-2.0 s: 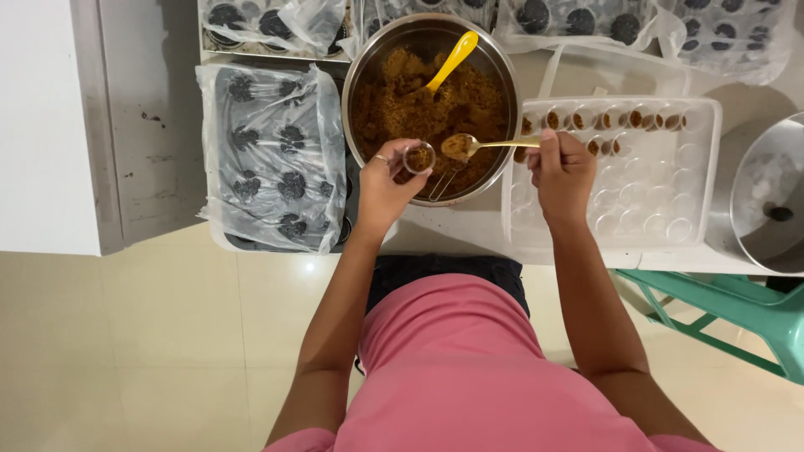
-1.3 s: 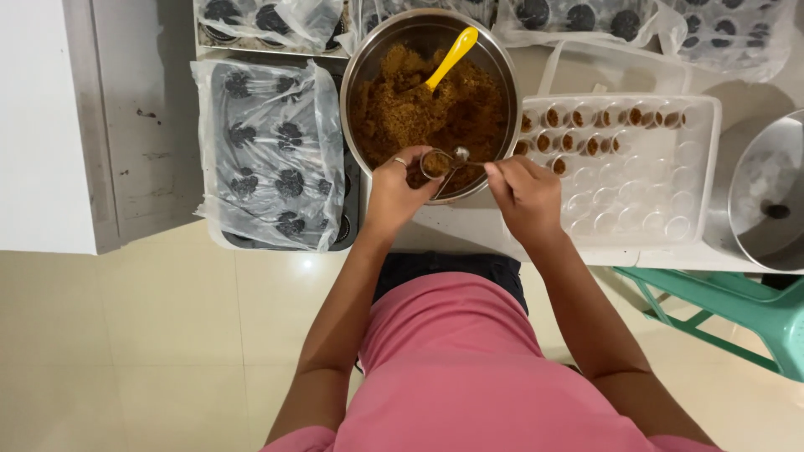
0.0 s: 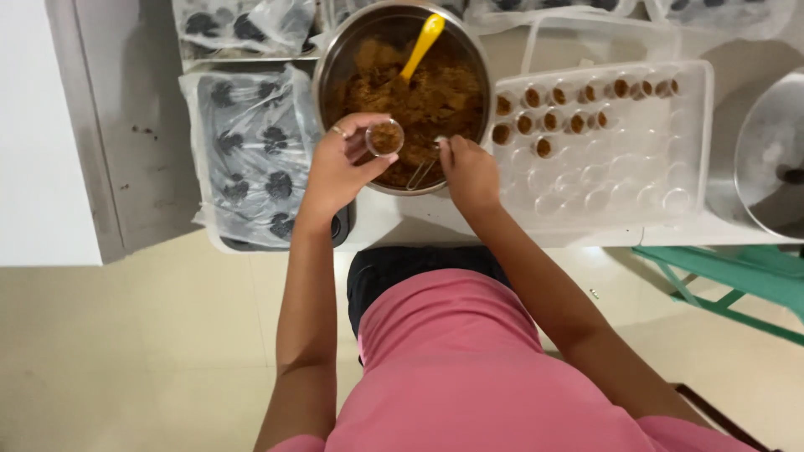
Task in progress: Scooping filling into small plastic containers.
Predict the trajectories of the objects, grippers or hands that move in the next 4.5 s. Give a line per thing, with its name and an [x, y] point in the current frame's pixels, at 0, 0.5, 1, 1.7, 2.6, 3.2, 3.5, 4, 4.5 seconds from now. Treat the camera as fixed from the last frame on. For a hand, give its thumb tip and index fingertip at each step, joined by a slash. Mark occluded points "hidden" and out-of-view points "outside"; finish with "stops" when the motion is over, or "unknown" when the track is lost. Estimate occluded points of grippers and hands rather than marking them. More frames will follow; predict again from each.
small clear plastic cup: [383, 138] [562, 119] [634, 109] [618, 109] stops
small clear plastic cup: hidden hidden hidden hidden [589, 155] [341, 158] [325, 147] [349, 155] [398, 148]
left hand: [393, 160]/[386, 121] [562, 137]/[580, 99] [618, 123]/[643, 98] [612, 102]/[624, 100] [598, 175]/[613, 128] [359, 163]/[330, 143] [341, 156]/[317, 132] [361, 167]/[346, 137] [411, 156]/[402, 128]
right hand: [440, 142]/[454, 155] [578, 213]/[579, 212] [681, 236]/[679, 235] [662, 116]/[674, 106] [610, 147]/[622, 142] [417, 149]/[429, 146] [432, 145]/[443, 146] [469, 112]/[473, 132] [487, 118]/[486, 135]

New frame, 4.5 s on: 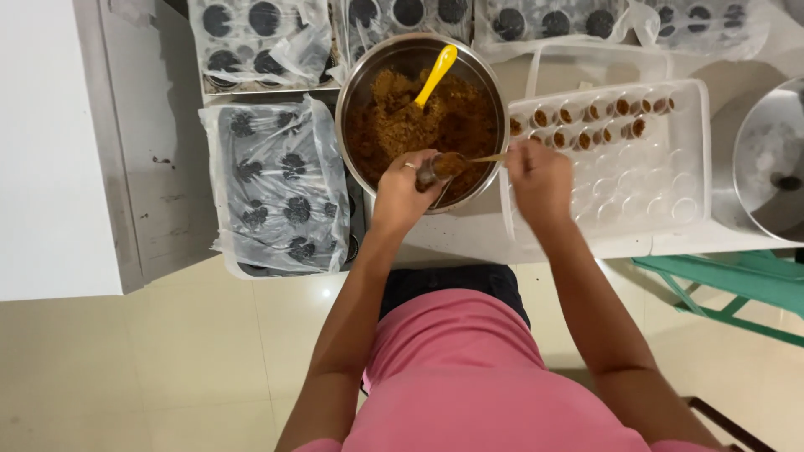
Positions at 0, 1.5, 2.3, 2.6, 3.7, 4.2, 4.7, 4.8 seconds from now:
small clear plastic cup: [430, 172] [446, 145] [664, 128] [657, 132] [649, 128] stops
small clear plastic cup: hidden hidden hidden hidden hidden [453, 174] [349, 190] [355, 194]
left hand: [442, 179]/[433, 154] [455, 171]/[444, 120] [656, 138]/[683, 123] [645, 141]/[674, 125] [615, 161]/[636, 137] [472, 188]/[456, 150] [367, 198]/[348, 175] [373, 199]/[356, 174]
right hand: [515, 142]/[513, 157] [529, 165]/[559, 143] [776, 248]/[771, 238] [780, 234]/[777, 224] [718, 153]/[725, 147] [507, 182]/[509, 156] [459, 146]/[469, 141] [458, 135]/[466, 142]

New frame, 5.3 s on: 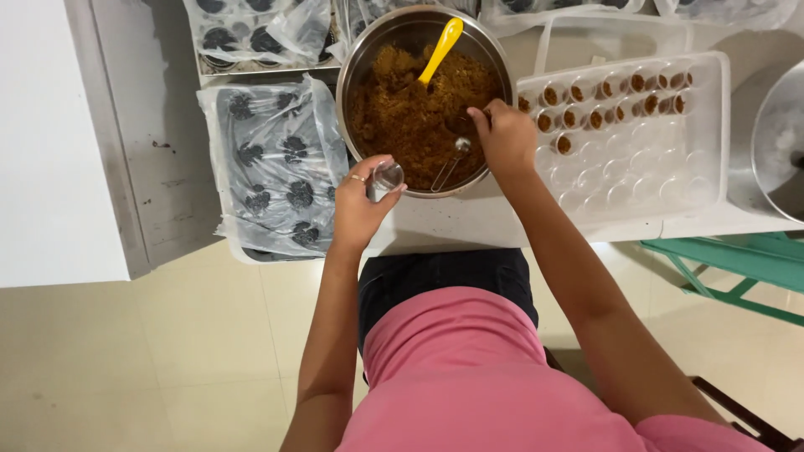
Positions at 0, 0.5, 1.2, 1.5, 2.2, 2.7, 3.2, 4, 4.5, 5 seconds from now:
gold metal spoon: hidden hidden [491, 128] [470, 147] [503, 144] [587, 185] [746, 248] [794, 216] [795, 211] [798, 210]
small clear plastic cup: [386, 177] [385, 175] [416, 156] [434, 158] [407, 158] [501, 124] [691, 123] [682, 140] stops
left hand: [402, 187]/[389, 158] [400, 183]/[385, 156] [427, 166]/[415, 141] [443, 172]/[431, 143] [421, 171]/[411, 149] [510, 139]/[509, 103] [677, 133]/[706, 115] [655, 156]/[676, 121] [641, 164]/[630, 136] [643, 164]/[626, 135]
right hand: [471, 109]/[490, 120] [471, 91]/[485, 110] [535, 99]/[525, 129] [484, 138]/[487, 147] [545, 144]/[532, 162] [626, 204]/[602, 206] [780, 281]/[755, 279] outside outside outside

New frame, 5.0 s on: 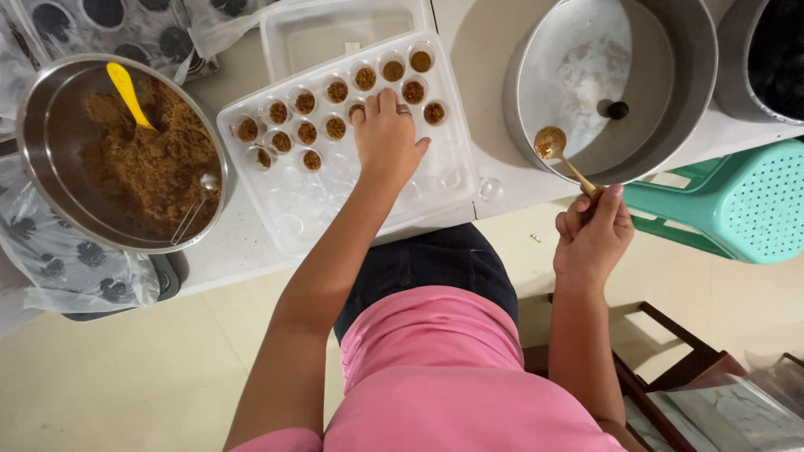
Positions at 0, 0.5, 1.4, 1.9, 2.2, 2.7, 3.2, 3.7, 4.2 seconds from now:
gold metal spoon: [572, 168] [568, 164] [226, 147] [193, 149] [169, 158] [173, 162] [190, 169] [208, 175] hidden
small clear plastic cup: hidden hidden [143, 207] [113, 242] [189, 223] [122, 243] [111, 241] stops
left hand: [427, 143]/[398, 116] [396, 117]/[397, 118] [142, 220]/[153, 193] [90, 242]/[94, 238] [158, 232]/[155, 229] [146, 252]/[107, 230] [131, 248]/[97, 233] [126, 248]/[90, 226] [126, 251]/[91, 230]
right hand: [621, 188]/[593, 196] [619, 184]/[591, 194] [284, 136]/[278, 159] [233, 144]/[238, 170] [210, 159]/[207, 176] [210, 163]/[202, 177] [188, 181]/[216, 191] [208, 166]/[237, 176] [200, 159]/[226, 167]

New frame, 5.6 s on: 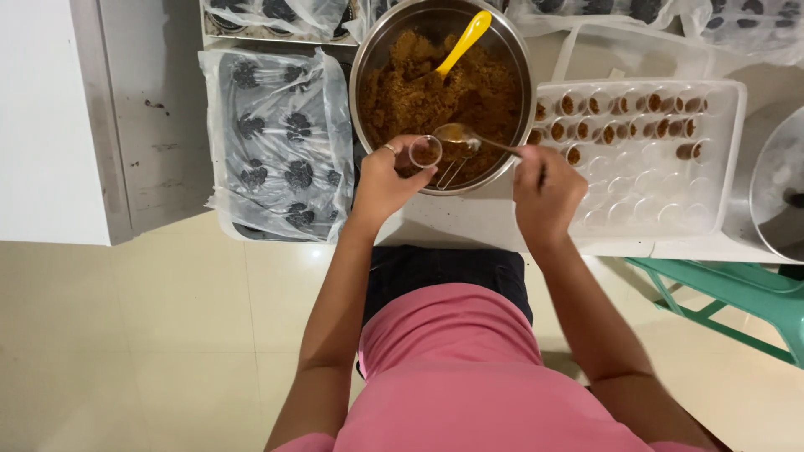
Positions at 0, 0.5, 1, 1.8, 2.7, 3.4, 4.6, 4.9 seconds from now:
gold metal spoon: [487, 142] [562, 191] [763, 282] [793, 253] [780, 240] [781, 239] [538, 154] [480, 133]
small clear plastic cup: [421, 153] [456, 137] [694, 150] [651, 158] [662, 160] stops
left hand: [431, 167]/[424, 138] [473, 148]/[463, 117] [669, 177]/[707, 155] [637, 174]/[661, 148] [635, 179]/[636, 151] [643, 184]/[644, 152] [394, 184]/[365, 153] [402, 173]/[384, 135]
right hand: [515, 151]/[512, 153] [600, 205]/[578, 223] [794, 318]/[763, 312] outside outside/[798, 272] outside/[799, 271] [471, 114]/[480, 126] [502, 114]/[513, 122]

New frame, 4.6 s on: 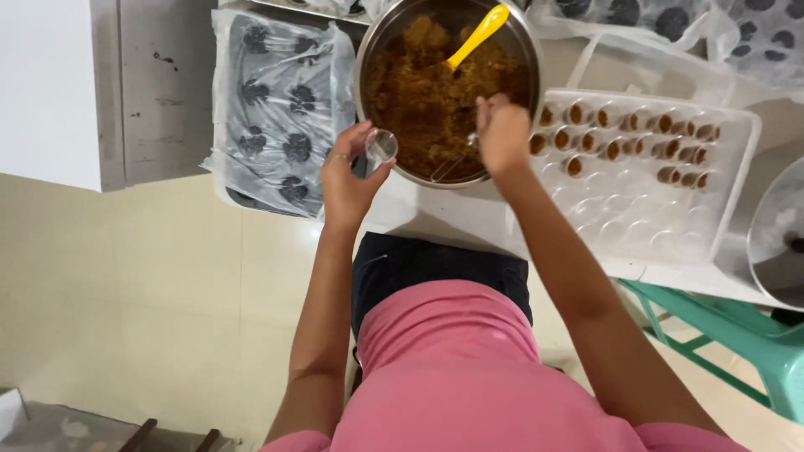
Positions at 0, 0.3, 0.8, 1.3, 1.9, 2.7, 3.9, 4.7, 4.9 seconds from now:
gold metal spoon: [542, 147] [486, 120] [454, 143] [471, 123] [489, 115] [486, 131] [783, 280] [687, 208] [579, 160]
small clear plastic cup: [381, 147] [391, 136] [434, 140] [412, 133] [407, 131] [421, 137] [638, 165] [630, 164] [630, 164]
left hand: [392, 161]/[365, 123] [401, 150]/[387, 107] [443, 154]/[431, 102] [417, 145]/[405, 103] [412, 143]/[402, 95] [435, 152]/[419, 106] [647, 183]/[665, 153] [528, 137]/[531, 122] [420, 139]/[422, 127]
right hand: [479, 100]/[487, 114] [511, 101]/[520, 112] [458, 147]/[474, 147] [482, 119]/[490, 127] [520, 104]/[513, 125] [510, 130]/[504, 143] outside/[795, 312] [734, 222]/[715, 231] [620, 162]/[606, 176]

